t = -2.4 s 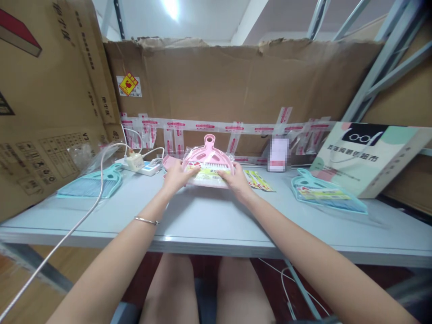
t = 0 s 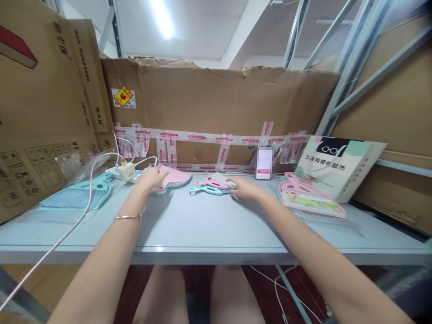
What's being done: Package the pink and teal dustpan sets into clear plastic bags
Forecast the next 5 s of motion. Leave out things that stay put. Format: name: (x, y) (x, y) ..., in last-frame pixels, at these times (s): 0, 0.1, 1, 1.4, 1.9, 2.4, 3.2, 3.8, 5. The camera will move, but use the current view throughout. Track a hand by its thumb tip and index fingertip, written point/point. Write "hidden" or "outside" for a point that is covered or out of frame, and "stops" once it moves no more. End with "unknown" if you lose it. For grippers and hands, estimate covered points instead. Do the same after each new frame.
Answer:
pink dustpan: (173, 176) (173, 178) (175, 167) (170, 152) (198, 175) (195, 186) (202, 196) (200, 194) (196, 194)
pink brush with white bristles: (217, 181) (217, 181) (217, 187) (224, 171) (199, 154) (202, 173) (201, 189) (201, 188) (195, 189)
left hand: (168, 172)/(163, 177) (170, 181)/(164, 182) (164, 165)/(157, 164) (148, 152)/(134, 148) (185, 142)/(189, 143) (184, 151)/(193, 155) (197, 163)/(199, 157) (202, 168)/(192, 177) (195, 168)/(187, 177)

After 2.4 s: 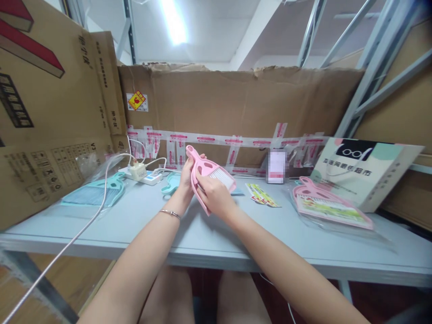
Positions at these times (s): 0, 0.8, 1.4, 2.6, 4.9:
pink dustpan: (205, 187) (211, 197) (209, 195) (205, 195) (213, 179)
pink brush with white bristles: (213, 174) (210, 190) (210, 189) (204, 190) (212, 175)
yellow-green label card: (261, 194) (261, 194) (261, 194) (261, 195) (219, 177)
left hand: (194, 152)/(203, 155) (207, 164)/(208, 158) (212, 169)/(202, 178) (204, 169)/(196, 177) unknown
right hand: (198, 186)/(195, 171) (217, 174)/(213, 181) (211, 175)/(213, 183) (255, 192)/(263, 189) (215, 177)/(216, 172)

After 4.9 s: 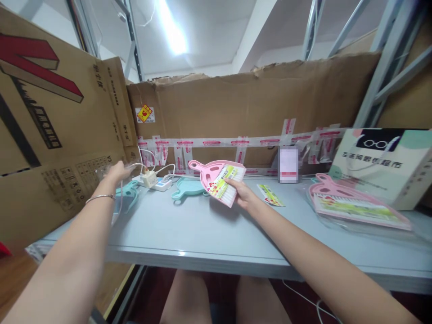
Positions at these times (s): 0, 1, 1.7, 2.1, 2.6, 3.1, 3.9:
pink dustpan: (221, 182) (240, 172) (240, 174) (239, 174) (240, 173) (245, 169) (255, 164)
pink brush with white bristles: (219, 178) (238, 169) (238, 172) (237, 172) (238, 170) (243, 166) (253, 159)
yellow-green label card: (225, 181) (243, 171) (241, 174) (240, 174) (241, 173) (247, 170) (264, 165)
clear plastic bag: hidden (195, 194) (202, 196) (207, 197) (202, 189) (186, 191) (176, 174)
right hand: (223, 180)/(223, 174) (241, 171)/(241, 165) (240, 173)/(241, 167) (239, 173)/(240, 168) (241, 172)/(242, 166) (245, 169)/(245, 163) (258, 162)/(256, 154)

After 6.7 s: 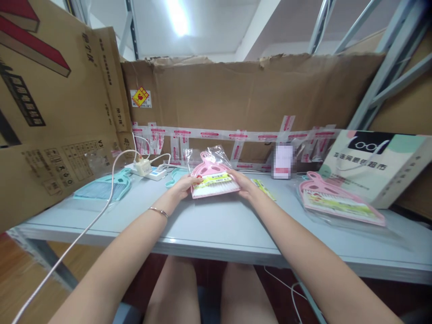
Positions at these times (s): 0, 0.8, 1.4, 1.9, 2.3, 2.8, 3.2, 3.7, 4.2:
pink dustpan: (213, 179) (211, 177) (209, 172) (207, 175) (208, 178) (207, 169) (205, 176) (205, 196) (208, 199)
pink brush with white bristles: (213, 176) (211, 174) (209, 169) (207, 172) (208, 176) (207, 181) (206, 186) (204, 192) (207, 194)
yellow-green label card: (214, 180) (212, 177) (208, 170) (207, 171) hidden hidden hidden (206, 192) (208, 194)
clear plastic bag: (211, 168) (211, 170) (209, 169) (207, 175) (208, 179) (209, 165) (209, 172) (206, 198) (208, 201)
left hand: (206, 181)/(204, 177) (201, 172)/(200, 175) (196, 171)/(193, 174) (196, 177)/(196, 175) (194, 182)/(194, 172) (190, 151)/(193, 154) (191, 148)/(191, 156) (183, 200)/(187, 203) (188, 220)/(190, 209)
right hand: (226, 173)/(224, 171) (224, 176)/(223, 174) (223, 176)/(220, 171) (223, 177)/(225, 182) (226, 174)/(231, 186) (240, 147)/(243, 166) (223, 180)/(237, 162) (229, 211)/(227, 213) (229, 202)/(234, 209)

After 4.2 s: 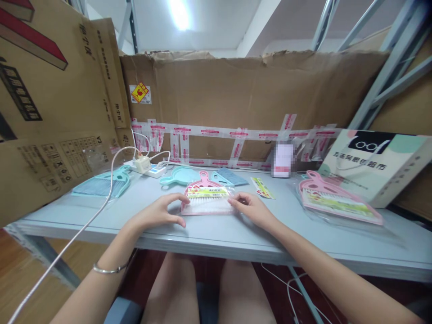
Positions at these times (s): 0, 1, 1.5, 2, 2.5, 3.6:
pink dustpan: (207, 196) (215, 164) (215, 169) (268, 162) (328, 189) (333, 194)
pink brush with white bristles: (207, 192) (215, 161) (215, 165) (269, 158) (328, 186) (331, 190)
yellow-green label card: (207, 192) (215, 163) (216, 168) (269, 160) (330, 187) (331, 190)
clear plastic bag: (207, 199) (216, 166) (216, 171) (269, 164) (332, 191) (337, 197)
left hand: (187, 218)/(189, 207) (200, 177)/(199, 169) (201, 181)/(200, 178) (199, 166)/(199, 172) (197, 167)/(197, 173) (183, 182)/(174, 179)
right hand: (229, 200)/(234, 207) (228, 173)/(228, 169) (228, 177)/(227, 172) (281, 173)/(281, 168) (355, 198)/(356, 193) (239, 185)/(232, 185)

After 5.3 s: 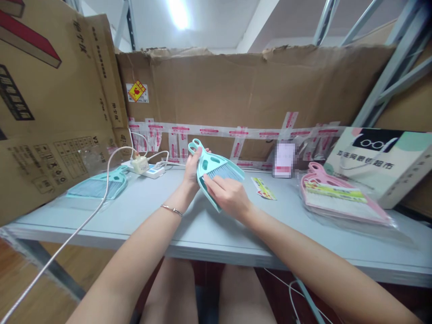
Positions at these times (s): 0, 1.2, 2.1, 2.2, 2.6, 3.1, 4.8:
teal dustpan: (217, 180) (215, 196) (212, 193) (212, 194) (210, 193) (209, 193) (205, 181)
teal brush with blue-gray bristles: (215, 167) (212, 188) (210, 185) (209, 187) (210, 187) (209, 187) (204, 178)
left hand: (202, 146)/(207, 150) (215, 167)/(212, 173) (207, 161)/(205, 161) (208, 164)/(204, 159) (213, 172)/(209, 174) (212, 168)/(209, 174) (203, 165)/(201, 168)
right hand: (209, 185)/(201, 181) (218, 179)/(217, 182) (214, 181)/(213, 180) stops

